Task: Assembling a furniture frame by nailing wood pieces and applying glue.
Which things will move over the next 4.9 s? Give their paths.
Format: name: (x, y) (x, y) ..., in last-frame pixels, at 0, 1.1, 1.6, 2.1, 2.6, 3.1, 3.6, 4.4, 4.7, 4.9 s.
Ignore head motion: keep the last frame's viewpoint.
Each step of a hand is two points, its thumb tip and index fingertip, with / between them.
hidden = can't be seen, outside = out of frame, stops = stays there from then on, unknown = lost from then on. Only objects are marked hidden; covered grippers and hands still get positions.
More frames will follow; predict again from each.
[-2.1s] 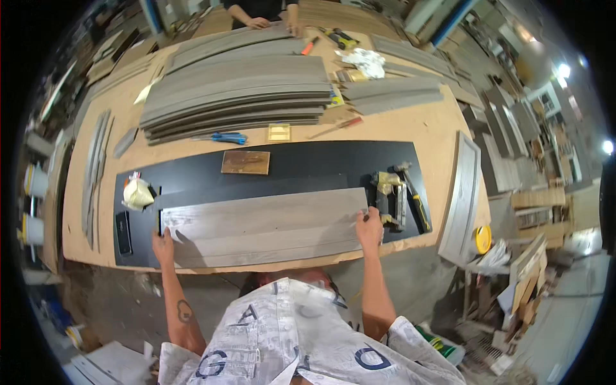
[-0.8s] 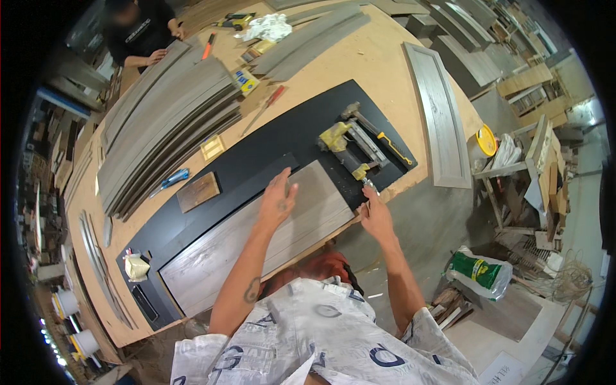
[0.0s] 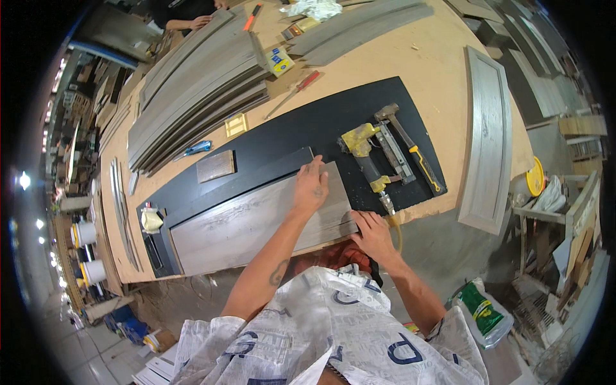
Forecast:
gray wood-grain panel: (262, 223) (257, 228) (233, 230) (222, 245) (228, 238) (218, 250) (248, 228) (265, 225) stops
left hand: (324, 175)/(319, 158) (334, 173)/(325, 156) (201, 272)/(199, 276) (200, 267)/(210, 269) unknown
right hand: (353, 237)/(353, 214) (364, 236)/(362, 210) (241, 220)/(235, 199) (184, 229)/(181, 215) (180, 223)/(181, 211) (181, 224)/(181, 213) (334, 191)/(348, 174) (356, 221)/(369, 205) (359, 225)/(372, 211) (357, 220)/(370, 206)

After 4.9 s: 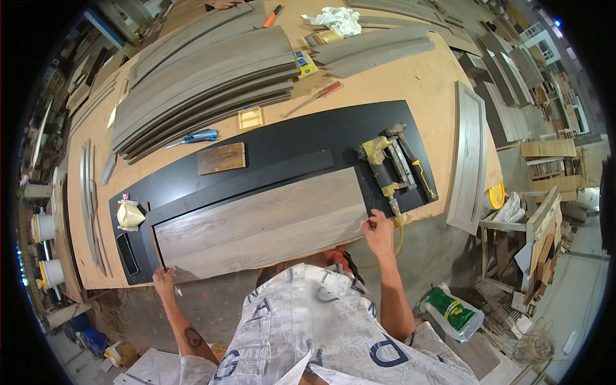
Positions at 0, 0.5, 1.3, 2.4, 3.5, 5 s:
yellow pneumatic nail gun: (385, 163) (385, 163) (399, 181) (387, 205) (387, 204) (391, 246)
left hand: (169, 267)/(165, 275) (162, 237)/(160, 238) (168, 256)/(166, 261) (171, 257)/(167, 259) (183, 238)/(171, 234) (349, 176)/(342, 162)
right hand: (363, 222)/(373, 211) (351, 180)/(361, 170) (393, 182)/(399, 178) (383, 206)/(388, 211) (385, 211)/(390, 215) (390, 253)/(392, 256)

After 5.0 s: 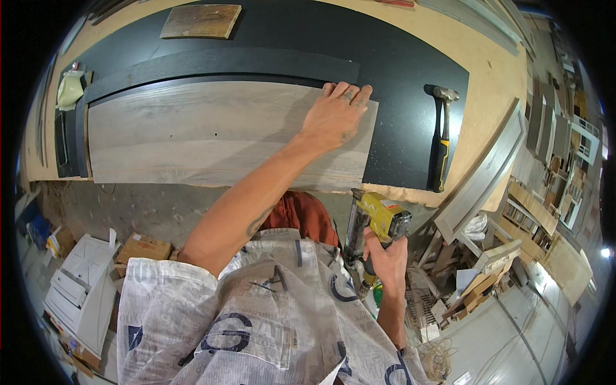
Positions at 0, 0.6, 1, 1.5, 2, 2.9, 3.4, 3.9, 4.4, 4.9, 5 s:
gray wood-grain panel: (212, 134) (213, 134) (214, 133) (210, 136) (211, 136) (209, 134) (183, 133) (180, 136) (191, 134) (195, 133) (197, 133)
yellow pneumatic nail gun: (374, 223) (379, 221) (381, 219) (401, 149) (404, 142) (402, 127) (340, 114) (319, 115) (318, 113) (312, 111) (312, 112)
left hand: (364, 110)/(366, 88) (365, 110)/(366, 88) (365, 110)/(366, 87) (351, 117)/(364, 87) (353, 116)/(367, 85) (348, 118)/(364, 84) (271, 93)/(274, 71) (263, 97)/(271, 67) (246, 190)/(255, 157) stops
right hand: (370, 231)/(369, 234) (373, 227)/(372, 235) (374, 224)/(373, 233) (397, 149)/(396, 158) (400, 142)/(400, 151) (396, 127)/(396, 138) (332, 114)/(335, 123) (313, 113)/(316, 126) (308, 112)/(312, 122) (303, 110)/(307, 123) (304, 109)/(308, 123)

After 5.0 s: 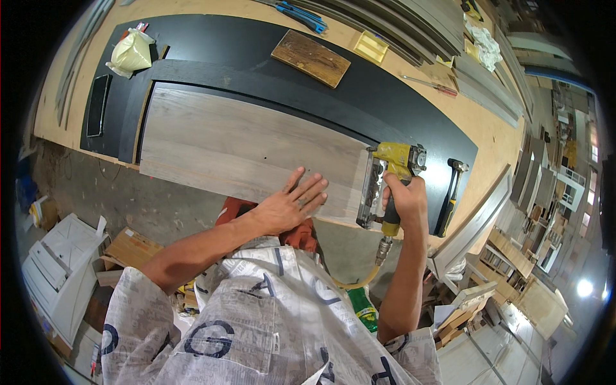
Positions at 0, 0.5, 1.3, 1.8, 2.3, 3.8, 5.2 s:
gray wood-grain panel: (269, 157) (275, 159) (282, 162) (279, 159) (274, 157) (260, 149) (258, 146)
yellow pneumatic nail gun: (391, 175) (382, 214) (352, 251) (308, 239) (302, 238) (311, 151) (219, 200)
left hand: (308, 218)/(324, 194) (305, 217)/(322, 195) (296, 215)/(316, 194) (249, 203)/(272, 176) (252, 202)/(273, 179) (222, 105)/(225, 84) (197, 187)/(209, 157)
right hand: (387, 172)/(384, 182) (377, 212)/(375, 219) (346, 254)/(343, 260) (296, 250)/(303, 252) (288, 249)/(296, 251) (301, 150)/(305, 160) (212, 201)/(215, 208)

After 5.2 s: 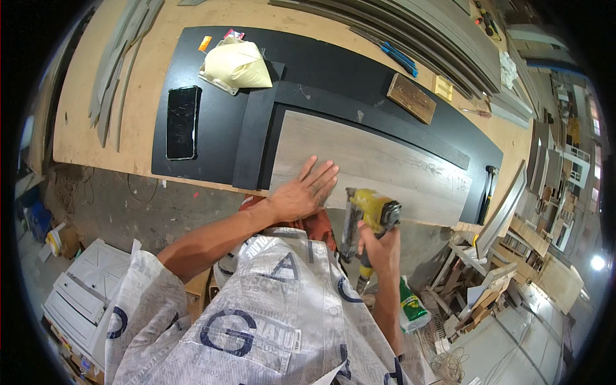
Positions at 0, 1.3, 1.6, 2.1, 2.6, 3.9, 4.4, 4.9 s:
gray wood-grain panel: (380, 171) (350, 172) (349, 167) (348, 170) (339, 180) stops
yellow pneumatic nail gun: (369, 218) (320, 206) (323, 203) (319, 206) stops
left hand: (318, 207)/(333, 180) (277, 206)/(276, 191) (279, 205)/(277, 191) (276, 200)/(278, 192) (274, 198)/(276, 191) (271, 200)/(277, 190) (278, 199)/(281, 191) (277, 199)/(279, 192)
right hand: (365, 220)/(363, 225) (313, 225)/(321, 224) (315, 224)/(326, 220) (310, 225)/(321, 223) stops

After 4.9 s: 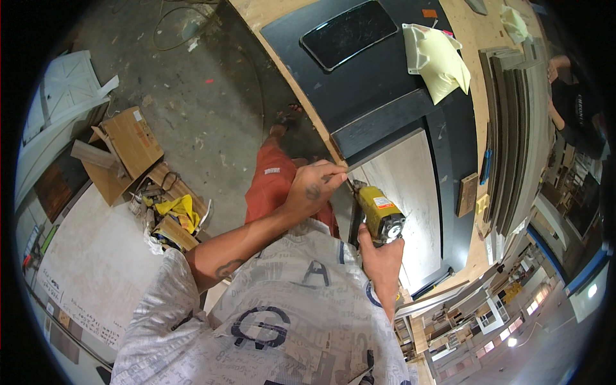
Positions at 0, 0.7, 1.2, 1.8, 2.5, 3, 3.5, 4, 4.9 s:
gray wood-grain panel: (414, 214) (415, 212) (436, 227) (439, 221) (439, 218) (450, 220) (452, 225) (457, 229) (456, 228)
yellow pneumatic nail gun: (377, 215) (382, 207) (413, 199) (412, 191) (407, 194) (425, 184) (430, 178) stops
left hand: (344, 176)/(345, 170) (345, 177)/(343, 173) (373, 168)/(381, 147) (360, 173)/(370, 147) (360, 172)/(366, 151) (386, 164)/(398, 136) (386, 158)/(400, 136) (389, 160)/(400, 130) (396, 158)/(398, 130)
right hand: (362, 225)/(365, 226) (366, 219)/(368, 223) (404, 201)/(403, 205) (405, 194)/(402, 201) (398, 198)/(395, 206) (421, 186)/(415, 193) (426, 177)/(423, 183) (433, 181)/(426, 190) (431, 179)/(426, 186)

